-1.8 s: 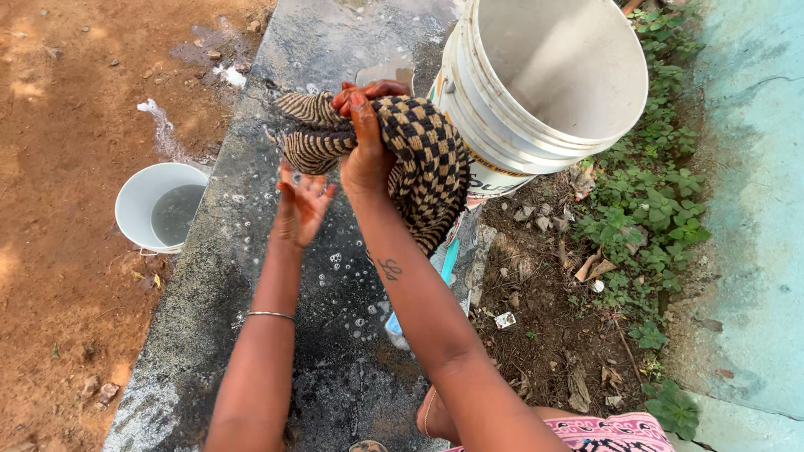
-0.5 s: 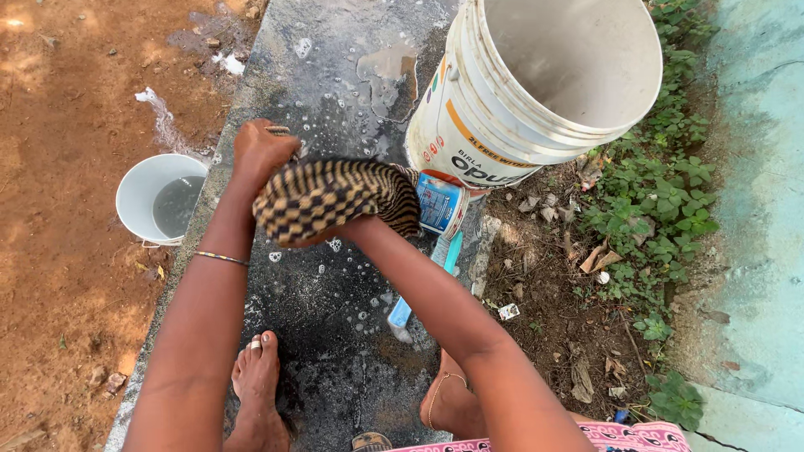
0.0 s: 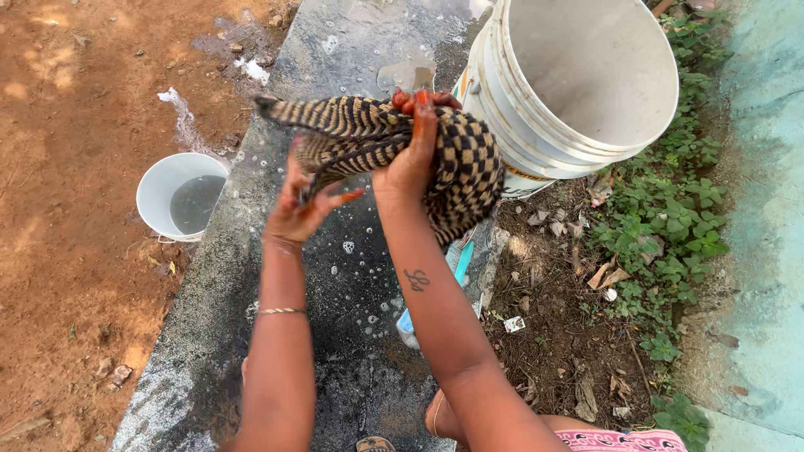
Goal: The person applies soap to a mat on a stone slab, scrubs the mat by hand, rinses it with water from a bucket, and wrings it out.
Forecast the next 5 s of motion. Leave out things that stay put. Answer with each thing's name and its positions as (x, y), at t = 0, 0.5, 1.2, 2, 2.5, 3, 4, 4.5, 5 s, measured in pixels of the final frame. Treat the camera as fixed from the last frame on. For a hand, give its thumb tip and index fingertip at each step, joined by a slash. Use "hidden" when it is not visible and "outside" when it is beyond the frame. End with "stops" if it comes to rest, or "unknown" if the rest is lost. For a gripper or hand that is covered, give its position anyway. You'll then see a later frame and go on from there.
tan and black checkered mat: (433, 151) (363, 163) (237, 161) (343, 167) (313, 247) (327, 273) (320, 201) (364, 203) (401, 147)
left hand: (289, 199)/(305, 128) (280, 106)/(286, 98) (204, 128)/(226, 63) (243, 146)/(249, 146) (319, 200)/(316, 204) (327, 252)/(337, 234) (221, 149)/(210, 146) (413, 224)/(364, 176) (397, 175)/(383, 138)
right hand: (425, 108)/(425, 103) (362, 184)/(369, 162) (294, 197)/(238, 234) (316, 182)/(317, 159) (289, 271)/(288, 257) (277, 298)/(277, 281) (288, 204)/(302, 203) (365, 260)/(376, 229) (505, 141)/(485, 126)

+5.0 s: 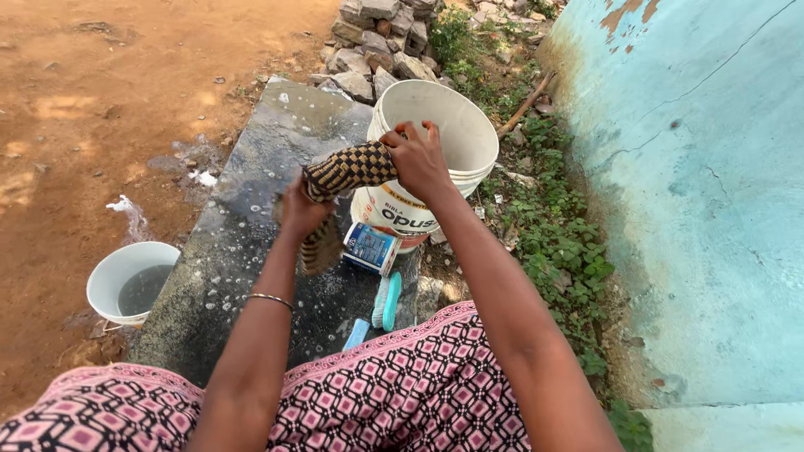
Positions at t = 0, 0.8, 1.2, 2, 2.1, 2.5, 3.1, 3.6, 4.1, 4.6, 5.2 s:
tan and black checkered mat: (333, 182) (298, 191) (294, 188) (298, 168) (300, 173) (270, 160) (299, 185) (309, 210) (283, 211) (303, 195) (324, 253)
left hand: (334, 206)/(322, 183) (293, 169)/(299, 171) (284, 151)/(297, 167) (309, 148)/(308, 154) (317, 154)/(312, 159) (288, 147)/(278, 149) (296, 149)/(299, 167) (291, 180)/(296, 195) (312, 192)/(292, 170) (297, 194)/(302, 175) (329, 216)/(323, 215)
right hand: (396, 166)/(382, 159) (320, 171)/(317, 177) (321, 209)/(320, 200) (306, 232)/(303, 212) (306, 237)/(304, 216) (305, 224)/(337, 208) (304, 221)/(300, 219) (305, 197)/(300, 200) (290, 173)/(279, 183) (329, 225)/(341, 188) (333, 194)/(332, 173)

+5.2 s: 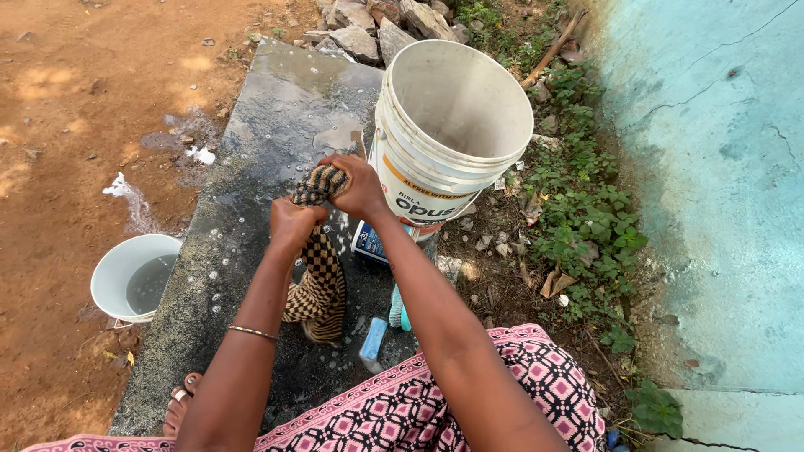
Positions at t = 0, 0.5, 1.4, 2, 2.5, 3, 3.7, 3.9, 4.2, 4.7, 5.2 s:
tan and black checkered mat: (320, 257) (337, 258) (313, 273) (305, 260) (299, 198) (296, 179) (243, 182) (235, 182) (298, 140) (463, 49) (453, 134)
left hand: (323, 213)/(317, 212) (329, 221)/(327, 217) (321, 201)/(306, 160) (295, 182)/(292, 163) (276, 132)/(262, 98) (287, 160)/(218, 89) (210, 192)/(187, 176) (217, 187)/(200, 175) (311, 159)/(287, 129) (382, 175)/(368, 135) (428, 202)/(432, 155)
right hand: (325, 190)/(321, 165) (330, 199)/(325, 173) (316, 163)/(316, 165) (303, 178)/(306, 170) (292, 157)/(306, 91) (299, 125)/(296, 121) (298, 185)/(320, 180) (277, 225)/(309, 150) (288, 179)/(311, 139) (468, 46)/(525, 41) (474, 114)/(480, 107)

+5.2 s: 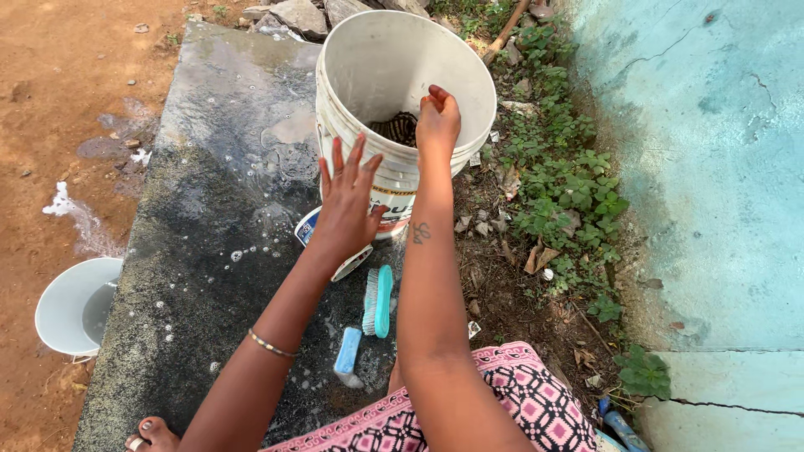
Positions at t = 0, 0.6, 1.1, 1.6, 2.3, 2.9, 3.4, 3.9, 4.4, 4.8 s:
tan and black checkered mat: (396, 128) (396, 128) (387, 141) (376, 140) stops
dark purple checkered mat: hidden hidden hidden hidden hidden hidden (400, 157) (394, 38) (287, 129) (226, 181)
large white paint bucket: (400, 113) (405, 112) (403, 136) (403, 137) (397, 161) (392, 184) (423, 174) (412, 147) (420, 117) (420, 117)
left hand: (379, 210)/(376, 157) (390, 186)/(402, 161) (384, 242)/(391, 229) (385, 251)/(393, 241) (382, 260)/(375, 258) (382, 284)/(372, 282) (370, 263)/(368, 245) (399, 190)/(402, 156) (290, 161)/(182, 104) (220, 210)/(216, 202)
right hand: (427, 98)/(433, 89) (403, 72)/(399, 71) (380, 144)/(393, 116) (389, 196)/(396, 181) (343, 208)/(329, 168) (343, 215)/(345, 203) (437, 112)/(432, 116) outside unknown

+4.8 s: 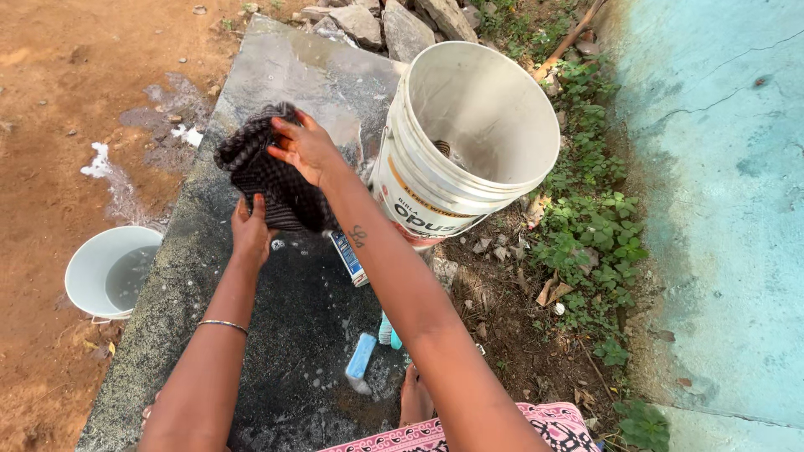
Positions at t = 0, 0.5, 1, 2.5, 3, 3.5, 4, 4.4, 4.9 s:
dark purple checkered mat: (274, 169) (276, 194) stops
large white paint bucket: (467, 138) (467, 138) (467, 138) (438, 194) (423, 220) (412, 231) (410, 225) (431, 211) (448, 180)
small blue paint tub: (349, 257) (334, 256) (331, 218) (424, 210) (413, 219) (408, 225) (403, 225) (394, 206) (503, 134)
left hand: (260, 196)/(256, 187) (269, 223)/(271, 219) (314, 253)/(299, 246) (409, 294)/(402, 285) (390, 315)/(390, 308) (379, 325)/(379, 321) (373, 315)/(375, 315) (389, 299)/(390, 302) (423, 225)/(428, 221)
right hand: (279, 120)/(285, 104) (341, 246)/(388, 266) (337, 197)/(353, 163) (379, 212)/(382, 213) (371, 228)/(370, 231) (363, 234)/(363, 236) (359, 230)/(360, 229) (395, 198)/(386, 183) (506, 127)/(527, 100)

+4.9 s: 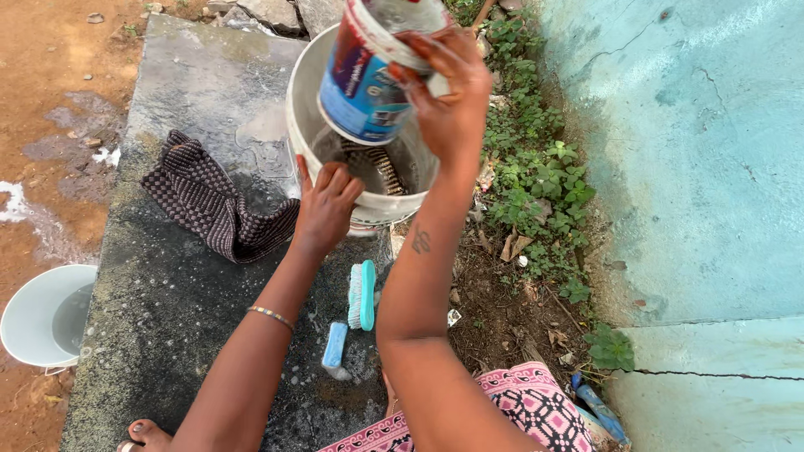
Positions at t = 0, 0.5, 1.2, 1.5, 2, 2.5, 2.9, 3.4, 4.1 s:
dark purple checkered mat: (211, 201) (211, 201) (211, 201) (211, 201) (211, 201) (187, 193) (175, 191) (48, 143) (1, 197)
large white paint bucket: (364, 144) (382, 111) (362, 107) stops
small blue paint tub: (377, 73) (407, 226) (309, 239) (323, 236) (327, 248) stops
left hand: (351, 195)/(354, 190) (373, 151)/(379, 135) (253, 227)/(239, 197) (231, 274)/(231, 257) (224, 249)/(207, 253) (234, 240)/(212, 230) (190, 199)/(189, 203) outside outside
right hand: (391, 71)/(401, 38) (413, 230)/(418, 206) (308, 258)/(317, 248) (321, 258)/(329, 254) (330, 248)/(330, 244) (238, 312)/(243, 285) (227, 270)/(257, 247) (217, 163)/(215, 152) (226, 55)/(221, 34)

